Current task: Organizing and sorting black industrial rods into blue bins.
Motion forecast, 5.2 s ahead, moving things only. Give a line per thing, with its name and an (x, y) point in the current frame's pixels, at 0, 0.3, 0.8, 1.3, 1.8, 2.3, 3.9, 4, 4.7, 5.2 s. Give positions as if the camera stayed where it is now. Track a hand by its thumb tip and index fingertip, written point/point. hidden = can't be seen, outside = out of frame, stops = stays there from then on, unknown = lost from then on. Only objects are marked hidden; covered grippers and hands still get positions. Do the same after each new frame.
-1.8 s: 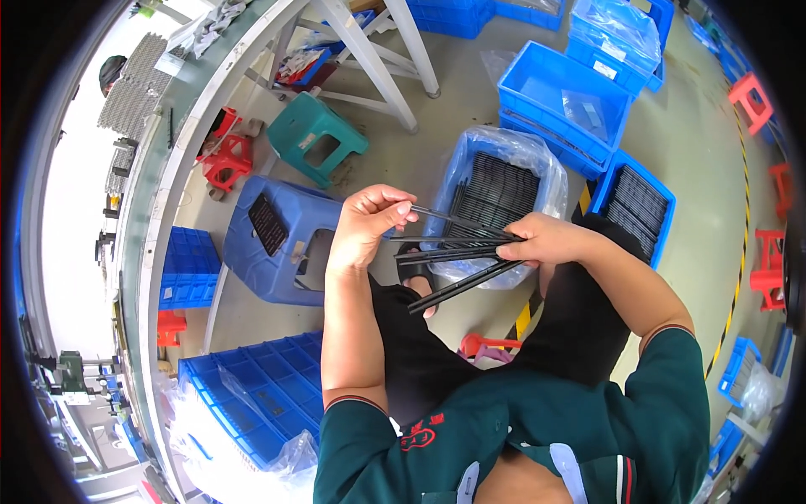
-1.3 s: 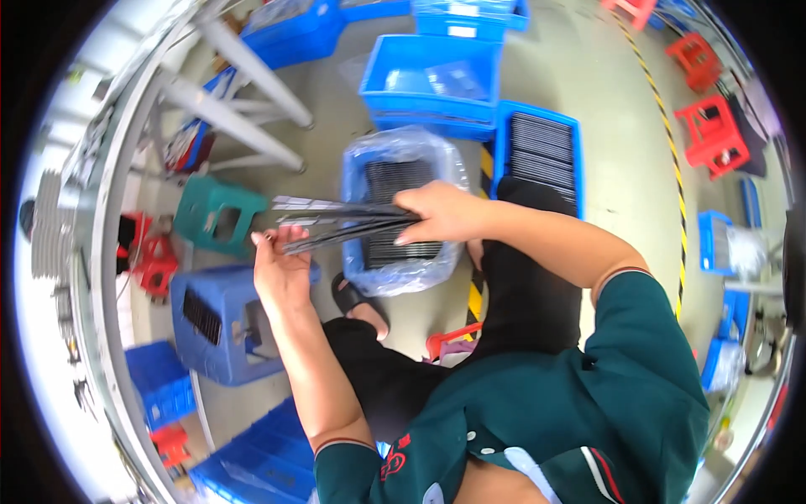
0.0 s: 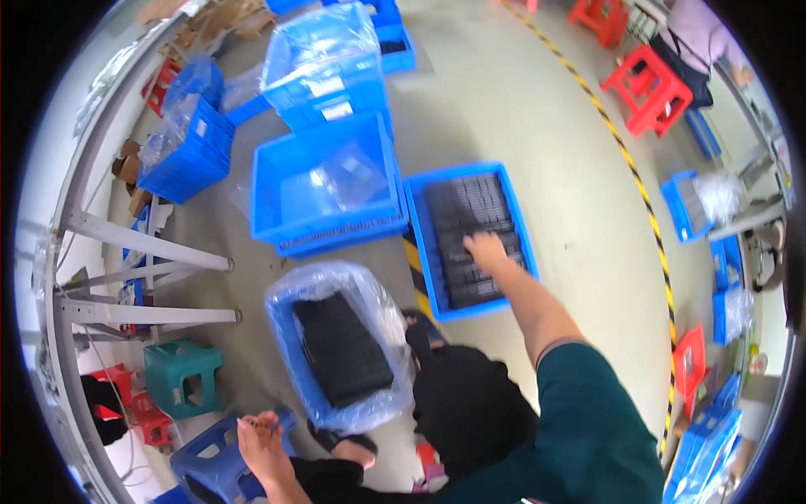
left hand: (238, 421)/(255, 421) (239, 422)/(255, 423) (236, 430)/(254, 430) (249, 441)/(257, 439) (236, 449)/(242, 446) (220, 445)/(226, 444) (229, 476)/(231, 470) (228, 477)/(231, 471) (223, 483)/(228, 475) (218, 478)/(223, 470)
right hand: (471, 250)/(470, 245) (479, 251)/(479, 238) (486, 246)/(483, 236) (454, 212)/(452, 205) (334, 298)/(332, 291) (380, 379)/(375, 373) (371, 320)/(363, 306) (370, 318)/(363, 305) (363, 317)/(362, 313) (369, 314)/(369, 308)

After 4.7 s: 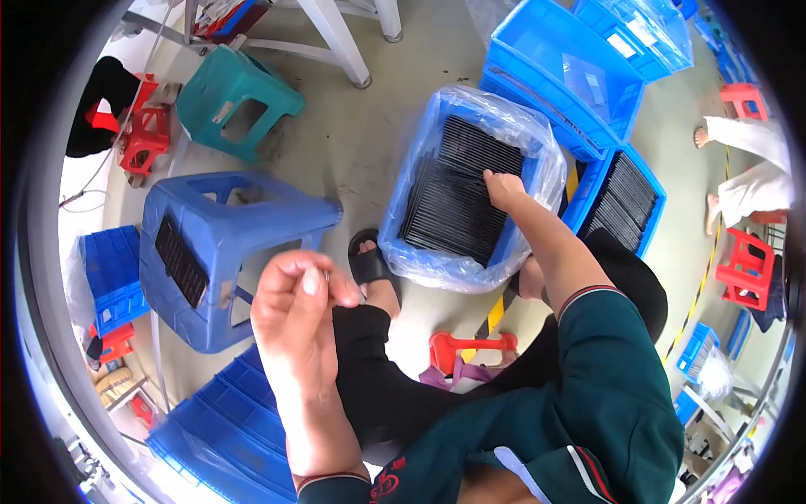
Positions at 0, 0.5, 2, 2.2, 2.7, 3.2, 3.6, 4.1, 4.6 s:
bunch of black rods: hidden (484, 190) (538, 154) (544, 147) (500, 191) (486, 214) (491, 216) (485, 233) (487, 240)
left hand: (310, 271)/(325, 259) (303, 256)/(319, 246) (328, 209)/(339, 208) (328, 212)/(339, 211) (334, 256)/(351, 246) (378, 261)/(378, 258) (362, 261)/(359, 248) (370, 268)/(363, 261) (339, 261)/(335, 260)
right hand: (491, 185)/(491, 182) (513, 190)/(514, 185) (560, 209)/(567, 219) (564, 205)/(564, 211) (541, 231)/(554, 228) (534, 249)/(554, 241) (534, 233)/(548, 224) (529, 246)/(547, 231) (531, 249)/(549, 235)

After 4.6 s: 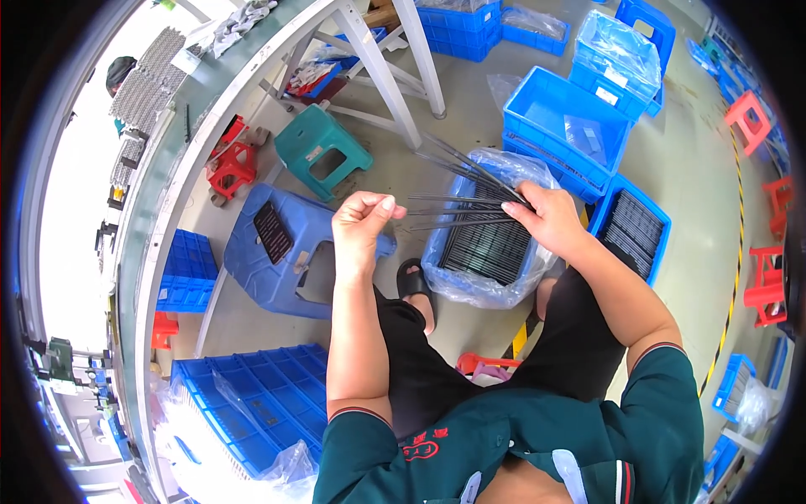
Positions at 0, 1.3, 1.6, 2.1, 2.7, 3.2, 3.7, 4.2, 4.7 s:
bunch of black rods: (474, 197) (466, 242) (468, 244) (467, 246) (464, 247) (464, 250) (465, 242) (465, 244) (462, 258)
left hand: (393, 200)/(390, 202) (398, 206)/(396, 205) (405, 214)/(401, 212) (389, 210)/(386, 204) (400, 214)/(397, 211) (392, 219)/(399, 214) (398, 208)/(403, 204) (413, 222)/(411, 212) (398, 207)/(397, 202)
right hand: (505, 207)/(520, 204) (496, 233)/(510, 248) (496, 235)/(513, 252) (497, 236)/(511, 253) (494, 239)/(506, 254) (498, 243)/(511, 253) (494, 234)/(512, 249) (495, 241)/(510, 253) (495, 254)/(514, 263)

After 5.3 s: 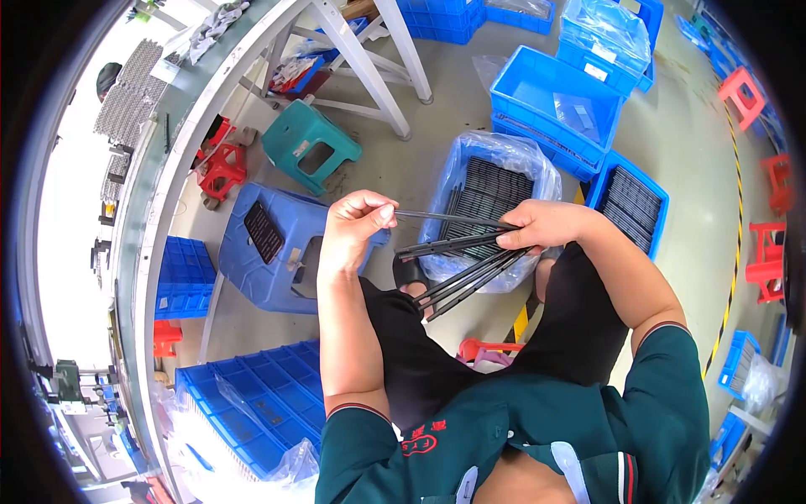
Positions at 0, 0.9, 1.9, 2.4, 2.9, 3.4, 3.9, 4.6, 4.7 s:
bunch of black rods: (463, 253) (455, 240) (496, 192) (589, 213) (627, 217) hidden hidden hidden hidden
left hand: (390, 209)/(391, 204) (391, 201)/(399, 191) (440, 144)/(450, 154) (452, 155)/(456, 165) (416, 177)/(421, 187) (423, 170)/(430, 181) stops
right hand: (498, 241)/(520, 249) (493, 237)/(516, 244) (523, 213)/(528, 194) (571, 215)/(578, 209) (619, 213)/(622, 210) (621, 226)/(631, 215) (621, 232)/(631, 221) (620, 250)/(625, 246) (624, 249)/(628, 246)

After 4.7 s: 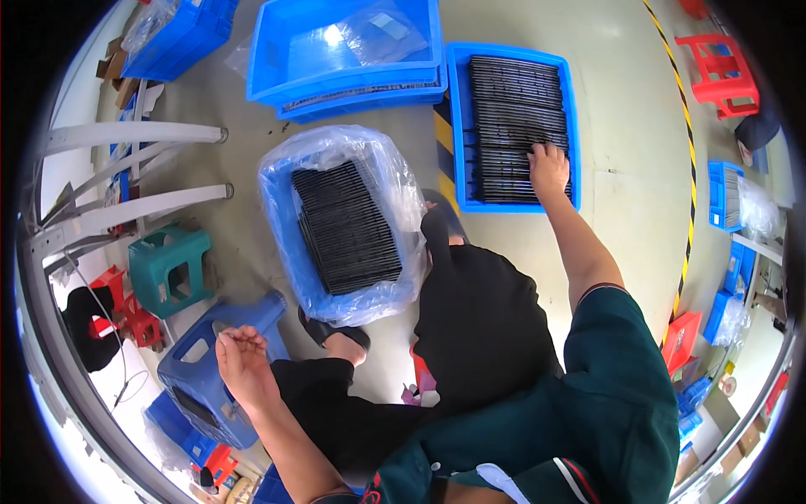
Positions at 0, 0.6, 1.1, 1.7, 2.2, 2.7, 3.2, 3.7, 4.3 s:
bunch of black rods: hidden hidden hidden (349, 190) (346, 195) (368, 206) (349, 204) (200, 313) (219, 372)
left hand: (221, 337)/(236, 335) (220, 358)/(234, 350) (205, 407)/(217, 400) (199, 424)/(216, 419) (199, 420)/(211, 414) (192, 416)/(204, 409) (189, 398)/(200, 393) (192, 396)/(195, 388) (193, 409)/(200, 401)
right hand: (532, 154)/(537, 147) (387, 112)/(380, 107) (372, 190)/(365, 175) (361, 176)/(363, 172) (354, 176)/(360, 170) (393, 183)/(394, 178) (368, 214)/(383, 205) (253, 333)/(272, 323) (269, 366)/(283, 349)

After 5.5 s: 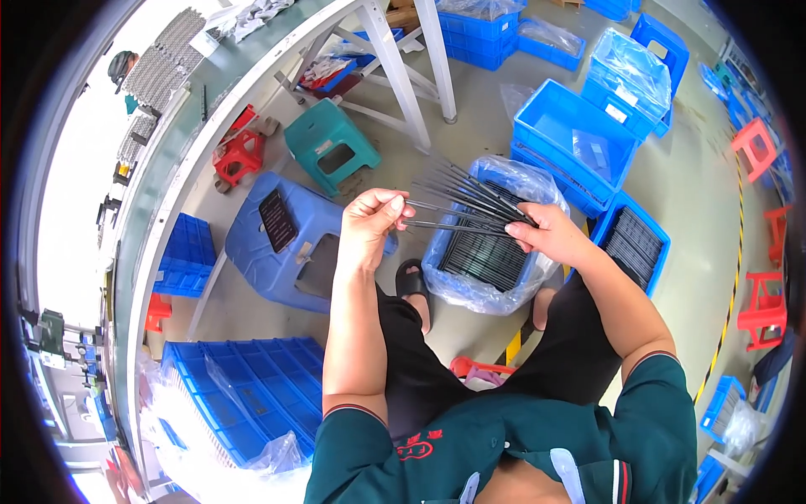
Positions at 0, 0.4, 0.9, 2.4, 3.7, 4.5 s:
bunch of black rods: (474, 207) (472, 213) (471, 213) (465, 213) (462, 225) (462, 241)
left hand: (398, 198)/(401, 195) (412, 212)/(413, 207) (403, 204)/(406, 201) (399, 212)/(409, 209) (412, 214)/(415, 209) (404, 215)/(408, 212)
right hand: (508, 227)/(518, 235) (505, 232)/(517, 239) (504, 227)/(517, 237) (501, 228)/(519, 229) (498, 234)/(518, 234) (496, 244)/(514, 252)

